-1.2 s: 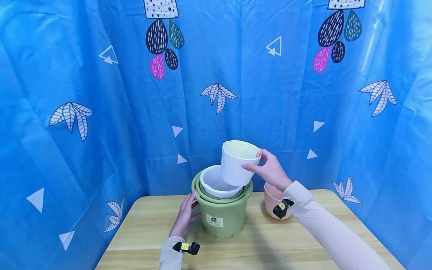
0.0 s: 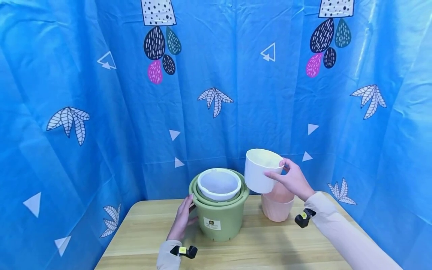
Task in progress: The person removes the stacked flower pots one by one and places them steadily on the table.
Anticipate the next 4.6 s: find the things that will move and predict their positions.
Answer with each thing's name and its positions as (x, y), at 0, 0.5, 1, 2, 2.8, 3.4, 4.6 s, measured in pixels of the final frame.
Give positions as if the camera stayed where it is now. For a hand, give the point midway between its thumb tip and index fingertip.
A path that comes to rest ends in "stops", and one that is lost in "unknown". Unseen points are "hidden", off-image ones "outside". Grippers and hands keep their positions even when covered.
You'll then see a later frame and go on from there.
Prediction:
small white ribbed flower pot: (263, 171) (272, 173) (269, 175) (257, 178) (256, 180) (255, 185) (254, 195)
white flower pot with wide rim: (219, 187) (219, 187) (221, 186) (209, 186) (206, 187) stops
large green flower pot with label: hidden hidden (221, 213) (209, 213) (207, 214) hidden (207, 214)
right hand: (272, 171) (279, 174) (274, 177) (261, 181) (258, 184) (256, 189) (254, 200)

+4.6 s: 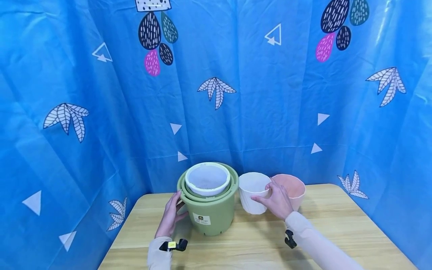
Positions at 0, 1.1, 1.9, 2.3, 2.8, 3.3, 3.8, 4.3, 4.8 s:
right hand: (257, 194) (258, 201) (257, 199) (259, 190) (254, 183) (231, 179) (215, 190) (211, 194) (213, 196)

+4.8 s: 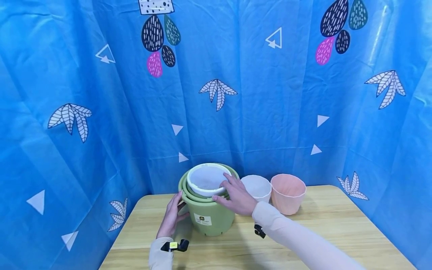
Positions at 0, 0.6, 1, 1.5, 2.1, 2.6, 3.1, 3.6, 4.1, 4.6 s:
white flower pot with wide rim: (209, 182) (208, 181) (210, 179) (209, 179) (210, 178) (209, 178) (211, 173) (211, 169) stops
right hand: (214, 196) (214, 195) (215, 193) (215, 191) (216, 187) (217, 183) (220, 175) (221, 170) (223, 167) (225, 167)

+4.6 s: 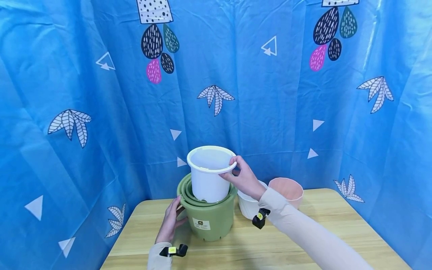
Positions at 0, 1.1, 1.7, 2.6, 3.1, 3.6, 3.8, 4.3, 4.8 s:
white flower pot with wide rim: (211, 174) (214, 174) (215, 173) (227, 168) (239, 168) (255, 170) (261, 173) (273, 184) (285, 192)
right hand: (223, 170) (227, 171) (227, 170) (239, 166) (252, 166) (269, 170) (275, 173) (289, 184) (302, 194)

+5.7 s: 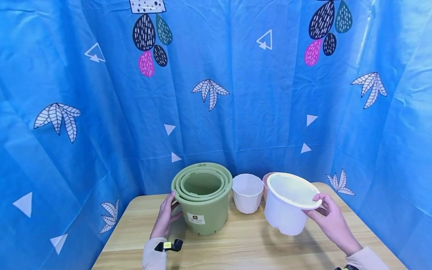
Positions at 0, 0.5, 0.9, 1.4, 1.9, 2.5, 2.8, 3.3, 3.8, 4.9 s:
white flower pot with wide rim: (291, 203) (294, 213) (297, 216) (296, 216) (296, 215) stops
right hand: (307, 206) (309, 214) (312, 220) (309, 224) (309, 224) (313, 217) (320, 208) (305, 183) (266, 176) (213, 186)

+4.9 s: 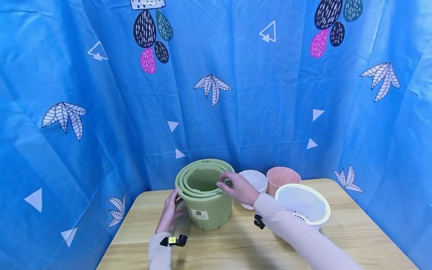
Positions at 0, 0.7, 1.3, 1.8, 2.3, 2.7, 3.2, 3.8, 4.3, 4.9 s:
small green flower pot: (205, 180) (206, 180) (205, 180) (205, 178) (208, 177) (208, 176) (208, 176) (208, 175) (209, 172) (208, 170)
right hand: (215, 183) (204, 194) (204, 195) (205, 195) (208, 191) (210, 187) (213, 176) (215, 171) (217, 166) (216, 163)

